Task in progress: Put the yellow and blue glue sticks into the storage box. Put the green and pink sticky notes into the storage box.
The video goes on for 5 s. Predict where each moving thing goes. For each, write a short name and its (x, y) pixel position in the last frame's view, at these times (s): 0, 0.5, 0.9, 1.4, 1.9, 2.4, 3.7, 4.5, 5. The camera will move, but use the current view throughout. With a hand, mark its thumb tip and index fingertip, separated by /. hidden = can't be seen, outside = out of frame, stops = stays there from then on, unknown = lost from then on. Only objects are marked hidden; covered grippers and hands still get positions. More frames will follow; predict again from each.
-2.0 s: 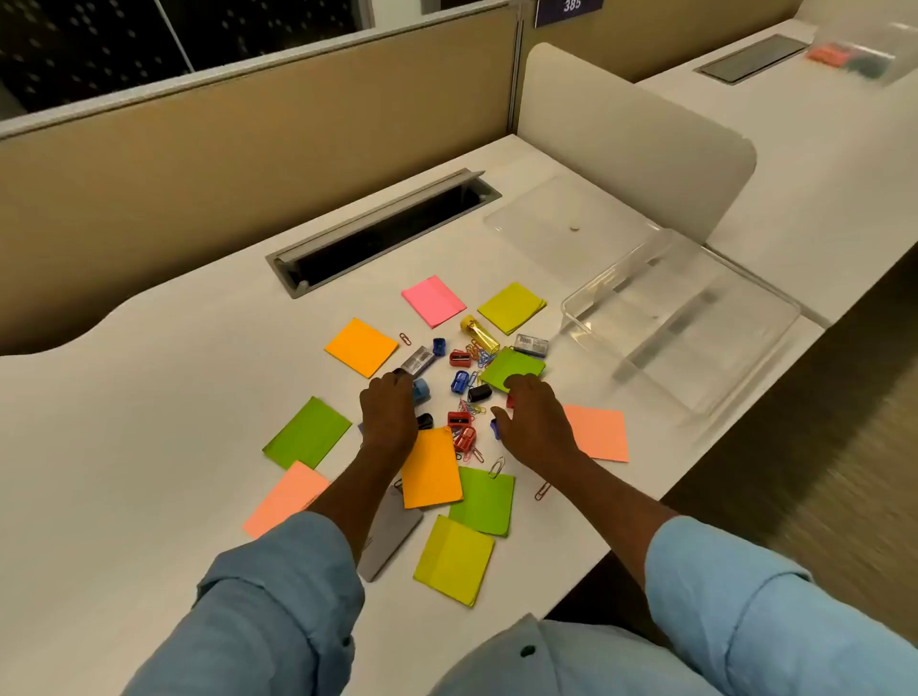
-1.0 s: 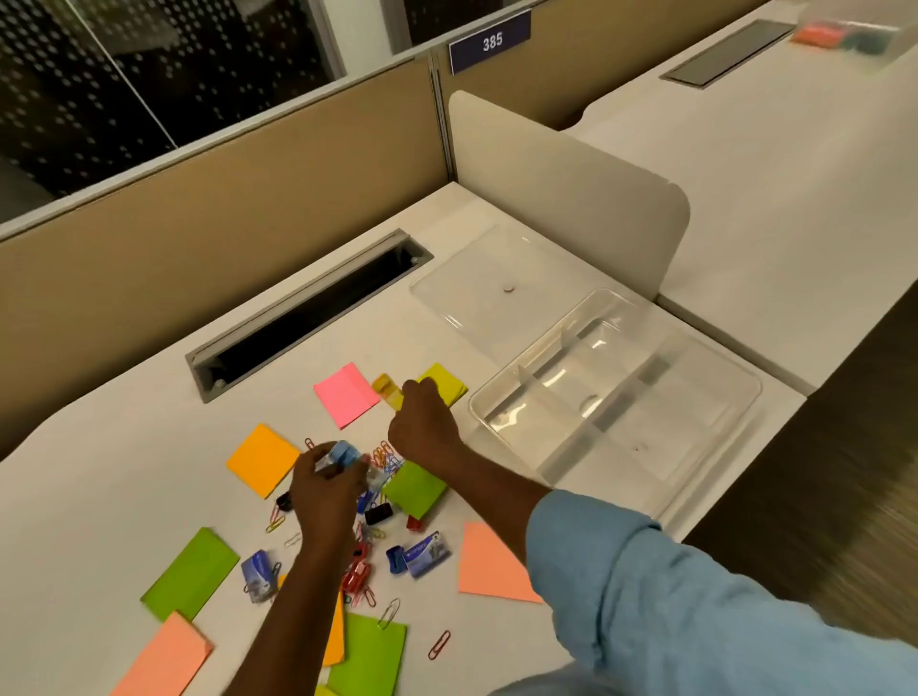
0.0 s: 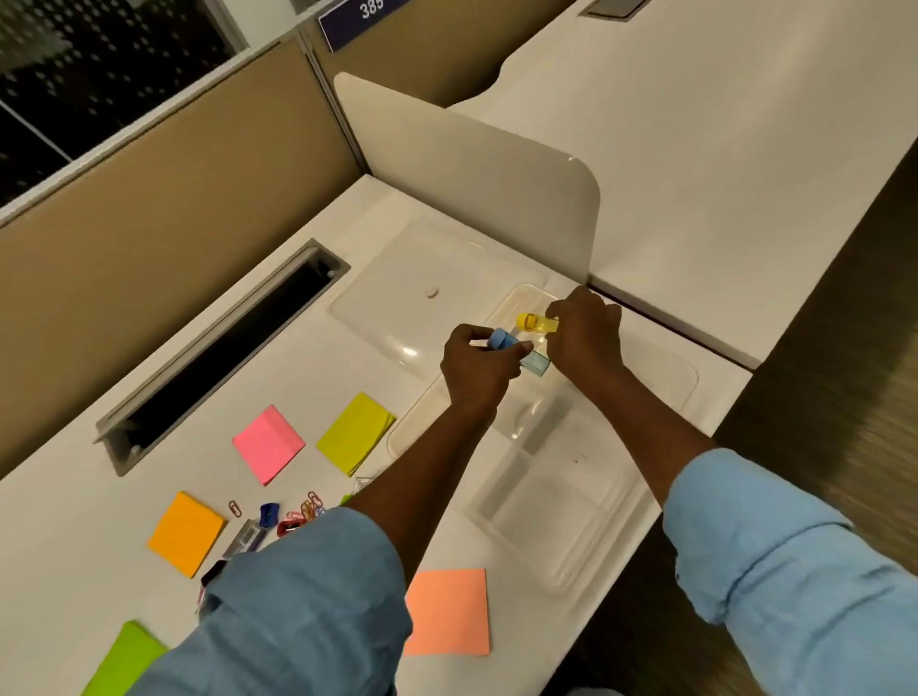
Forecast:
blue glue stick: (518, 350) (512, 347) (518, 336) (530, 347) (541, 354) stops
green sticky note pad: (347, 531) (347, 531) (347, 531) (347, 531) (347, 531) (347, 531) (342, 520) (381, 513) (453, 503)
salmon pink sticky note pad: (446, 611) (446, 611) (446, 611) (446, 611) (446, 611) (446, 611) (425, 594) (419, 508) (422, 471)
left hand: (532, 343)/(498, 337) (518, 339)/(492, 334) (526, 334)/(507, 325) (447, 371)/(454, 375) (339, 530)/(342, 533) (354, 598)/(333, 572) (314, 529)/(308, 523) (359, 549)/(365, 560) (439, 533)/(427, 537)
right hand: (555, 334)/(554, 311) (551, 335)/(555, 318) (526, 340)/(533, 314) (540, 355)/(545, 340) (427, 436)/(435, 419) (415, 611)/(430, 550) (434, 581)/(437, 559) (446, 502)/(420, 499) (467, 489)/(463, 467)

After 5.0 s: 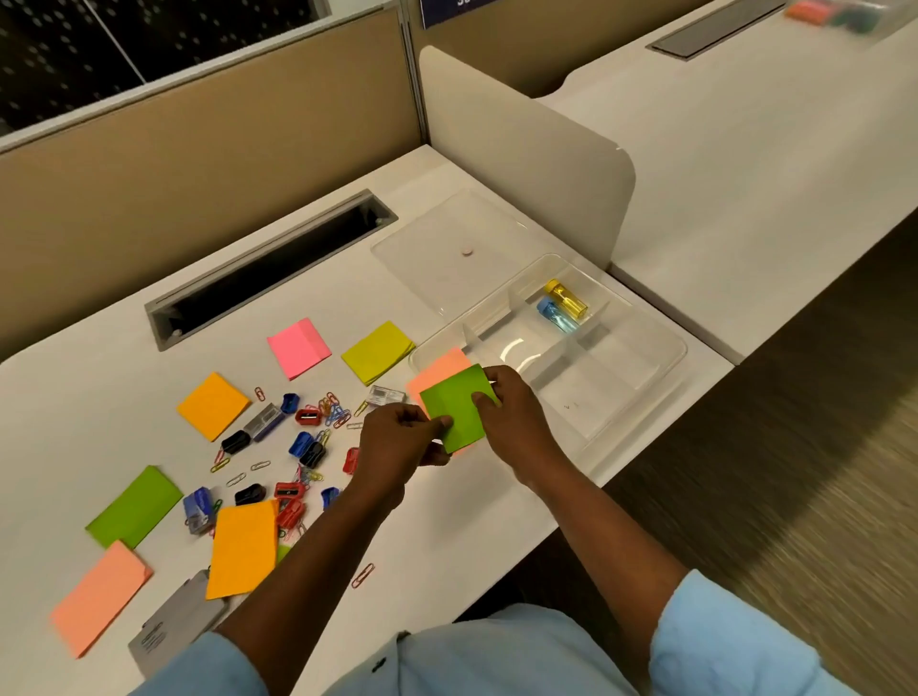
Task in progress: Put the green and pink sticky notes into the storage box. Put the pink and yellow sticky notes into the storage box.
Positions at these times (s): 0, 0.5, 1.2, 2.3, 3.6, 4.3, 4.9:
green sticky note pad: (460, 406) (622, 330) (618, 356) (623, 363) stops
salmon pink sticky note pad: (439, 376) (600, 306) (600, 333) stops
bright pink sticky note pad: (298, 349) (298, 349) (298, 349) (298, 349) (299, 355) (275, 344) (325, 386)
yellow sticky note pad: (377, 352) (377, 352) (377, 352) (377, 352) (363, 352) (328, 320) (361, 377)
left hand: (447, 421)/(436, 422) (478, 393)/(480, 401) (480, 392)/(478, 401) (322, 375)/(320, 392) (309, 367)/(288, 327) (257, 330)/(276, 320) (330, 361)/(341, 355)
right hand: (477, 390)/(476, 376) (646, 317)/(640, 299) (636, 345)/(637, 340) (358, 351)/(377, 326) (376, 329)/(379, 321) (356, 287)/(352, 283) (375, 332)/(390, 310)

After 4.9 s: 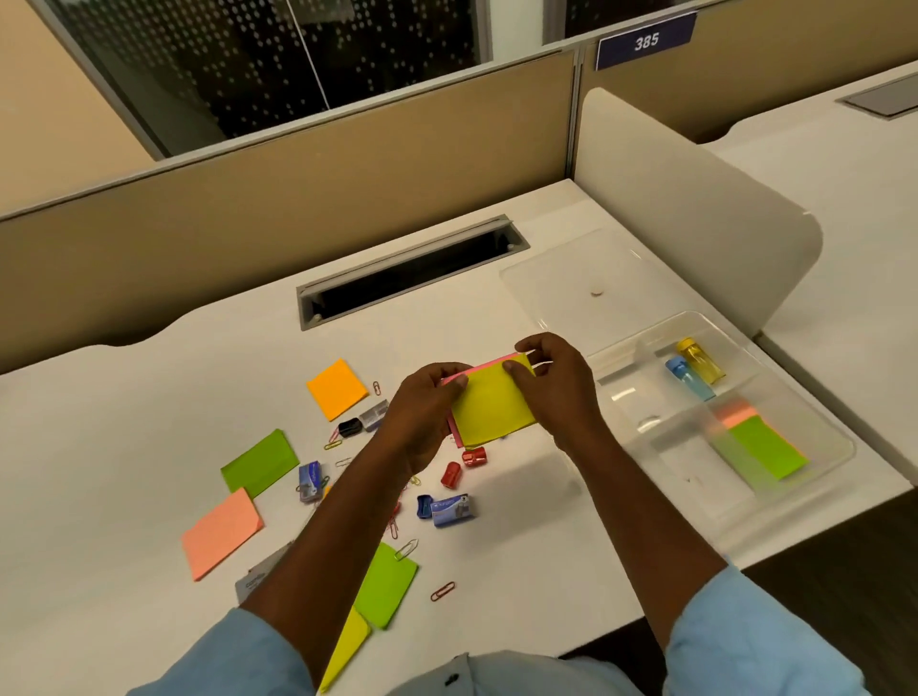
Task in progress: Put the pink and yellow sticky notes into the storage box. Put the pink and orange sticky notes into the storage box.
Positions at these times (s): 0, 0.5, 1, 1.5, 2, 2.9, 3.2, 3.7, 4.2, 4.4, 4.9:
bright pink sticky note pad: (453, 402) (539, 373) (635, 365) (766, 361) (761, 382) hidden hidden hidden hidden hidden hidden
yellow sticky note pad: (492, 402) (542, 409) (655, 403) (772, 400) (768, 426) (736, 438) stops
salmon pink sticky note pad: (222, 532) (222, 532) (222, 532) (222, 532) (222, 532) (222, 532) (222, 532) (222, 532) (239, 520) stops
orange sticky note pad: (339, 523) (339, 523) (339, 523) (339, 523) (339, 523) (339, 523) (339, 523) (339, 523) (329, 530) (328, 530) (320, 500)
left hand: (461, 378)/(472, 375) (502, 389)/(513, 381) (593, 410)/(595, 404) (615, 409)/(620, 412) (608, 409)/(610, 413) (562, 422)/(572, 425) (485, 443)/(493, 444) (292, 486)/(297, 493) (220, 531)/(196, 512) (225, 538)/(197, 512) (225, 537)/(200, 516)
right hand: (509, 360)/(526, 341) (569, 396)/(581, 386) (686, 389)/(691, 379) (799, 384)/(808, 372) (787, 403)/(788, 386) (737, 401)/(750, 384) (607, 384)/(614, 370) (389, 499)/(409, 452) (327, 582)/(344, 481) (327, 580)/(343, 480) (301, 548)/(351, 454)

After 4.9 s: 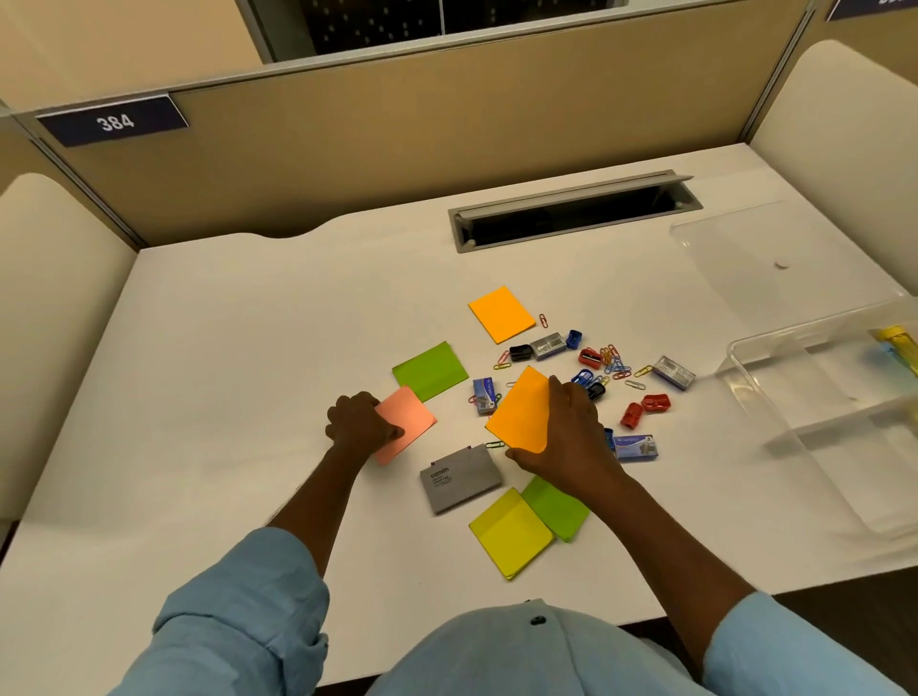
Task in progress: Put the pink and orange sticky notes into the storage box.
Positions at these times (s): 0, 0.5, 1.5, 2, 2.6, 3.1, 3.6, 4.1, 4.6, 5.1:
salmon pink sticky note pad: (402, 422) (451, 406) (563, 353) (669, 362) (785, 372) hidden hidden hidden hidden hidden
orange sticky note pad: (522, 410) (544, 380) (575, 406) (602, 401) (761, 423) outside outside outside outside outside
left hand: (402, 430)/(373, 408) (432, 400)/(444, 389) (541, 350)/(551, 339) (576, 357)/(596, 359) (765, 374)/(761, 373) (876, 383)/(887, 398) (844, 375)/(849, 390) (833, 377)/(845, 391) (818, 375)/(818, 392) (748, 386)/(735, 406)
right hand: (505, 451)/(555, 374) (537, 431)/(563, 336) (603, 460)/(582, 367) (627, 452)/(602, 371) (833, 382)/(820, 373) outside outside outside outside (860, 378)/(863, 365)

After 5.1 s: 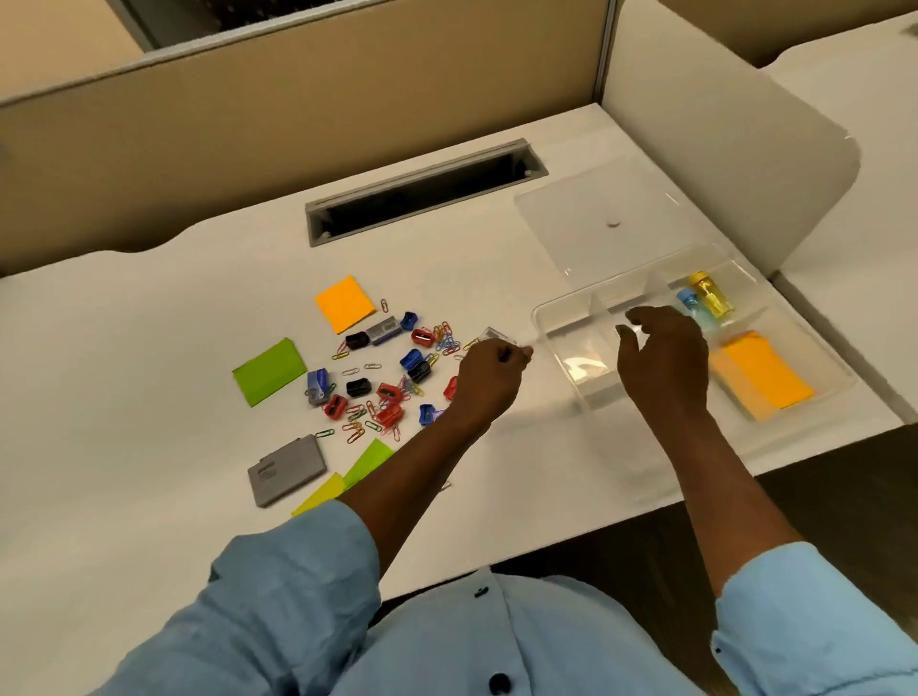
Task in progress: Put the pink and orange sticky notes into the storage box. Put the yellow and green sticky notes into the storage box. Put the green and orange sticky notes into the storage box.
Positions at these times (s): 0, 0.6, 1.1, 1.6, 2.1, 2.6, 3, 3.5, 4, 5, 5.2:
yellow sticky note pad: (321, 495) (321, 495) (338, 514) (343, 510) (355, 451) (426, 400) (474, 379) (614, 337) (774, 350) (727, 353) (761, 373)
green sticky note pad: (369, 461) (369, 461) (364, 474) (366, 453) (387, 394) (449, 404) (495, 340) hidden hidden hidden hidden
left hand: (519, 349)/(518, 369) (341, 483)/(331, 460) (346, 519)/(324, 474) (344, 510)/(322, 474) (333, 429)/(335, 423) (404, 370)/(403, 360) (454, 357)/(443, 336) (543, 342)/(541, 338) (537, 341)/(548, 345) (524, 348)/(533, 355) (506, 358)/(506, 368)
right hand: (617, 329)/(625, 316) (367, 467)/(398, 419) (363, 492)/(393, 424) (373, 441)/(387, 422) (400, 380)/(404, 361) (440, 359)/(430, 354) (512, 338)/(501, 345) (656, 342)/(656, 326) (833, 350)/(830, 331) (716, 347)/(742, 338) (622, 343)/(642, 326)

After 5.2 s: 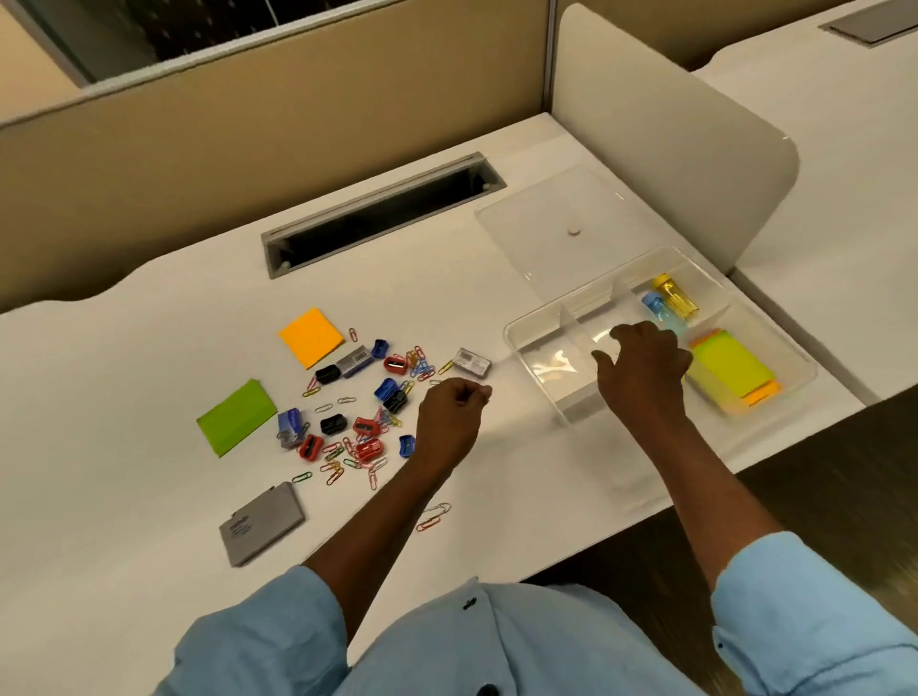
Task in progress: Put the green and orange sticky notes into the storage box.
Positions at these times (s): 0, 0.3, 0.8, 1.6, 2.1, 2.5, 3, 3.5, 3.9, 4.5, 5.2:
green sticky note pad: (237, 416) (237, 416) (237, 416) (236, 412) (215, 389) (294, 378) (394, 381) (532, 365) (742, 331) (736, 353) (726, 356)
orange sticky note pad: (311, 337) (311, 337) (311, 337) (302, 332) (316, 331) (338, 353) (420, 344) (562, 334) (784, 300) (771, 325) (756, 325)
left hand: (479, 384)/(480, 393) (381, 398)/(380, 404) (238, 427)/(212, 454) (254, 424)/(209, 450) (197, 404)/(195, 403) (261, 387)/(265, 383) (374, 387)/(368, 373) (491, 364)/(483, 359) (532, 346)/(532, 356) (548, 347)/(553, 359) (546, 349)/(548, 360)
right hand: (592, 355)/(609, 337) (455, 360)/(461, 341) (314, 353)/(327, 340) (297, 353)/(327, 315) (313, 332)/(338, 325) (335, 369)/(345, 354) (441, 373)/(416, 367) (554, 360)/(572, 337) (772, 333)/(796, 321) (760, 352)/(782, 339) (792, 340)/(783, 339)

